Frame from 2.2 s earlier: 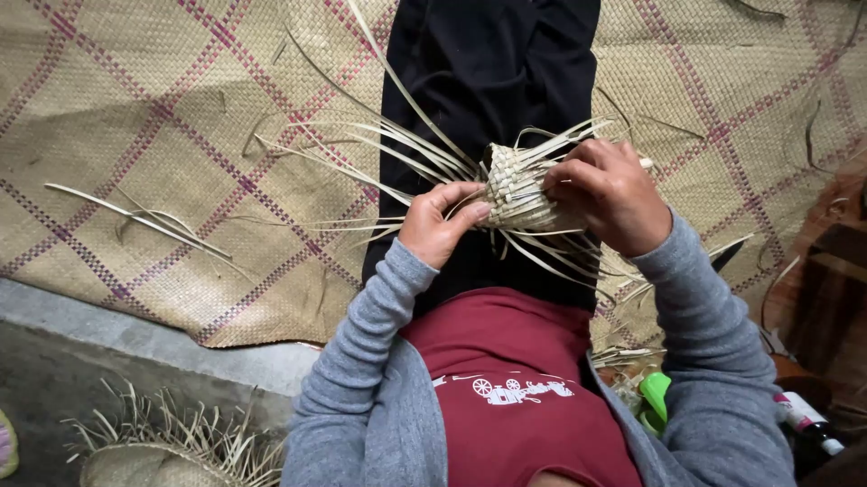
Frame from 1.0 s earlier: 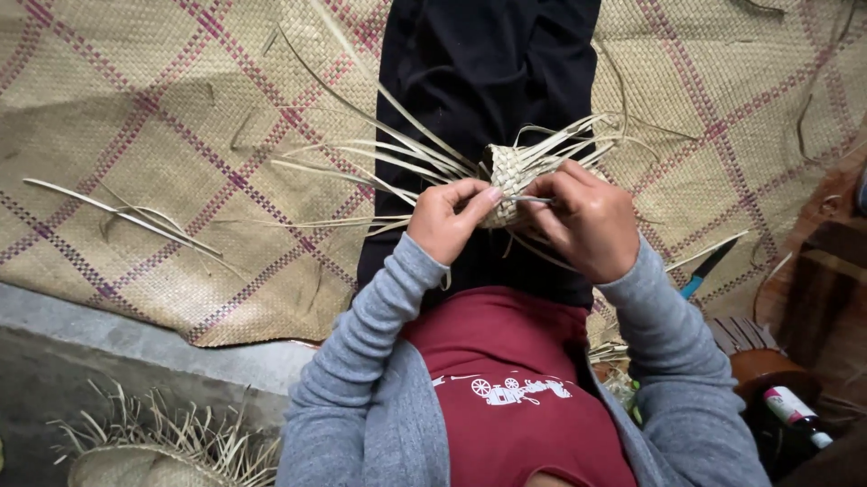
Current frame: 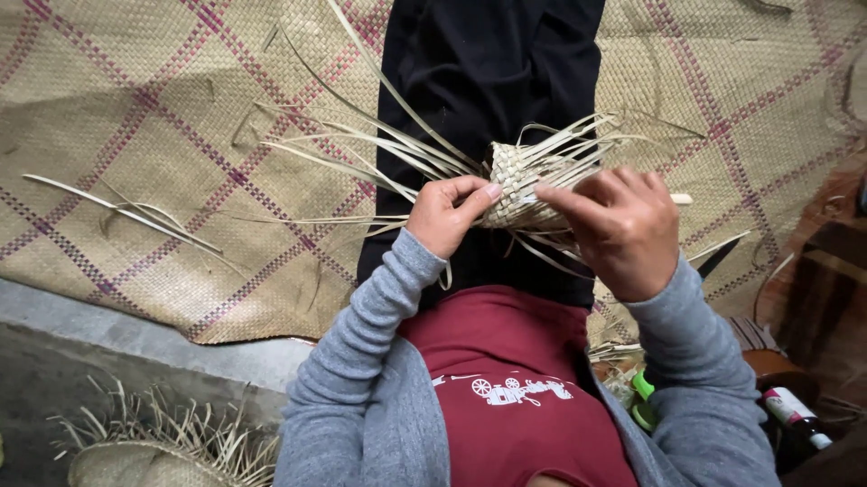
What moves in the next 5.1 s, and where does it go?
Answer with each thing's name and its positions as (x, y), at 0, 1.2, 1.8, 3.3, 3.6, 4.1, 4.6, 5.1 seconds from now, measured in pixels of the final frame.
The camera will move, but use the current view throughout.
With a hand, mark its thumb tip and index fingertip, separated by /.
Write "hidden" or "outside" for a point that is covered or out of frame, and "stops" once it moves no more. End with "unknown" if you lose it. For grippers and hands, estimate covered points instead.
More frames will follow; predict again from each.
metal weaving pick with pale wooden handle: (606, 199) (587, 186) (558, 193) (618, 183) (624, 185) (612, 186) (603, 190) (598, 192)
left hand: (494, 193)/(498, 199) (496, 195)/(499, 203) (503, 218)/(505, 199) stops
right hand: (562, 199)/(543, 193) (539, 200)/(528, 200) (538, 198)/(537, 190) (547, 178)/(539, 196) (554, 175)/(545, 190) (561, 180)/(551, 185) (565, 183)/(544, 194) (568, 193)/(545, 197)

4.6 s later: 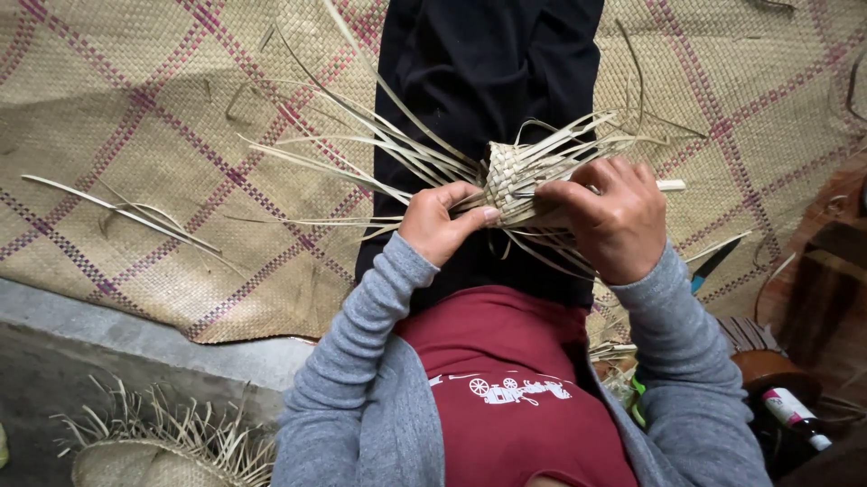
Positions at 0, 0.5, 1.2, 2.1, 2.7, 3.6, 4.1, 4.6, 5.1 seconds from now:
metal weaving pick with pale wooden handle: (600, 191) (595, 193) (594, 205) (595, 209) (596, 204) (590, 190) (582, 184) (581, 182) (595, 186)
left hand: (496, 214)/(492, 205) (497, 215)/(490, 214) (485, 197)/(489, 208) (488, 205)/(490, 212) (490, 212)/(491, 204) stops
right hand: (562, 184)/(541, 195) (565, 195)/(542, 199) (552, 190)/(547, 186) (546, 211)/(530, 209) (546, 197)/(526, 198) (527, 205)/(522, 201) (526, 208)/(529, 201) (526, 211)/(528, 202) (544, 203)/(539, 198)

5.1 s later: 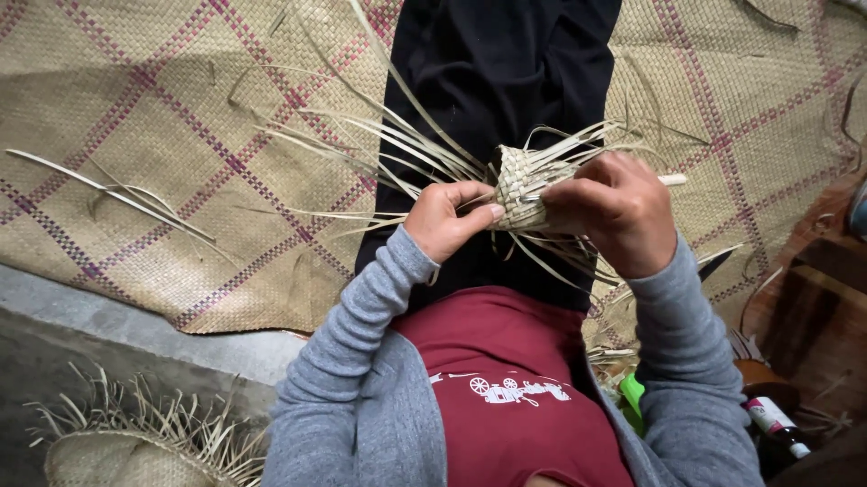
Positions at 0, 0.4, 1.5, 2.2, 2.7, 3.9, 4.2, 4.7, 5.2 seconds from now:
metal weaving pick with pale wooden handle: (603, 188) (597, 196) (598, 194) (600, 192) (598, 189) (585, 182) stops
right hand: (551, 203)/(546, 198) (547, 197)/(533, 206) (528, 207)/(530, 202) (535, 210)/(535, 202) (536, 204)/(532, 204) (536, 203)/(534, 199) (538, 202)/(536, 198) (530, 210)/(536, 199) (530, 209)/(536, 197)

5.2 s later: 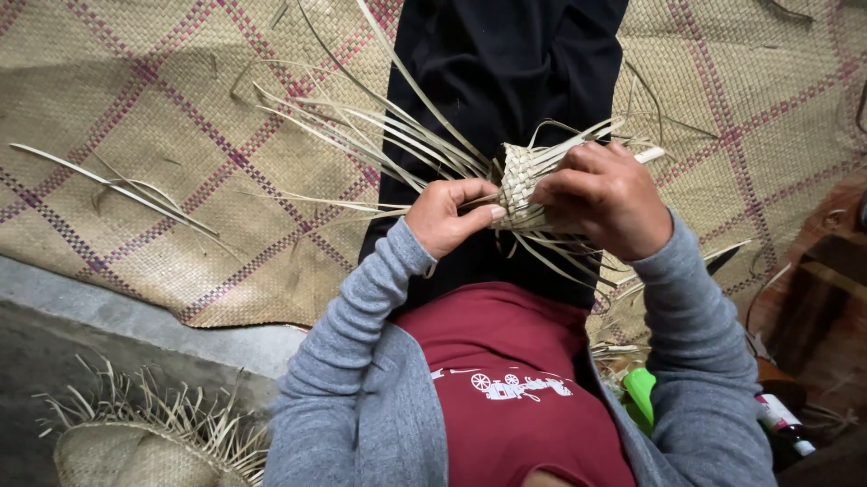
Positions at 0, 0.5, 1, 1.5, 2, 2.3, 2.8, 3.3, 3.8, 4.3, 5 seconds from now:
metal weaving pick with pale wooden handle: (592, 176) (590, 176) (595, 178) (592, 180) (592, 184) (591, 183) (604, 190) (599, 190) (596, 188) (605, 208) (602, 188)
left hand: (498, 213)/(504, 207) (498, 213)/(504, 206) (497, 214)/(503, 208) (499, 217)/(503, 210) (498, 215)/(504, 208) (498, 215)/(502, 207) (497, 211)/(502, 198) (494, 198)/(500, 197) (492, 200)/(498, 195) (477, 197)/(473, 177) (477, 209)/(477, 201)
right hand: (535, 204)/(540, 193) (529, 214)/(538, 196) (536, 209)/(544, 194) (533, 210)/(541, 202) (535, 207)/(538, 201) (530, 215)/(534, 202) (553, 195)/(540, 201) (548, 200)/(537, 200) (539, 193)/(530, 195) (547, 200)/(535, 201) (554, 193)/(550, 177)

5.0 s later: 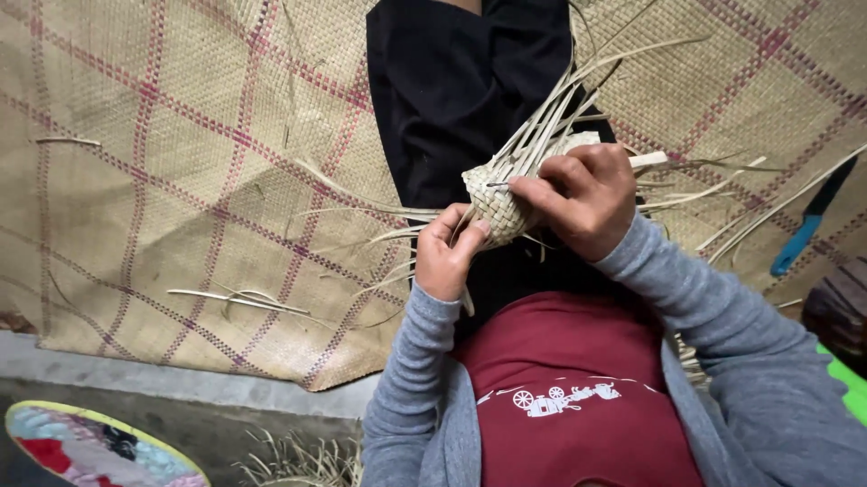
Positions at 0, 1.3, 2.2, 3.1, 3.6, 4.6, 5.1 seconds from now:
small woven straw basket with loose strands: (518, 192) (522, 190) (536, 184) stops
metal weaving pick with pale wooden handle: (576, 172) (596, 173) (578, 190) (573, 195) (570, 193) (549, 172) (547, 175)
left hand: (486, 226)/(487, 217) (505, 228)/(498, 228) (513, 230)/(503, 222) (515, 230)/(510, 226) (511, 222)/(506, 218) (504, 206)/(511, 217) (507, 204)/(514, 212)
right hand: (518, 203)/(520, 181) (547, 175)/(531, 187) (550, 183)/(524, 178) (541, 187)/(522, 182) (540, 190)/(521, 187) (489, 189)/(496, 205) (489, 193)/(501, 208)

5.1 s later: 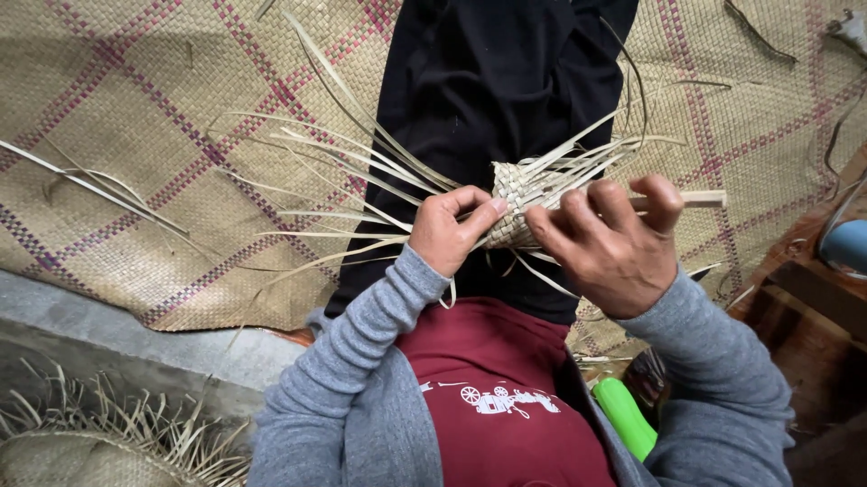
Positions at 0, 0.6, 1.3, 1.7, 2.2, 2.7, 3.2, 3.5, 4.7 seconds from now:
small woven straw basket with loose strands: (530, 200) (533, 200) (550, 203) (550, 202) (546, 197) (545, 197) (545, 196) (541, 191) (528, 188)
metal weaving pick with pale wooden handle: (622, 203) (627, 211) (583, 258) (583, 258) (577, 234) (573, 238) (575, 230) (578, 231) (561, 213)
left hand: (501, 207)/(499, 217) (503, 205)/(500, 214) (501, 204)/(502, 218) (501, 203)/(503, 217) (508, 218)/(501, 224) (516, 214)/(497, 221) (496, 211)/(495, 222) (504, 205)/(489, 203) (480, 164)/(487, 183)
right hand: (553, 191)/(548, 211) (557, 194)/(548, 213) (566, 234)/(537, 227) (560, 234)/(534, 229) (563, 213)/(545, 208) (557, 218)/(540, 210) (556, 211)/(541, 203) (552, 208)/(542, 202) (541, 201)/(537, 185)

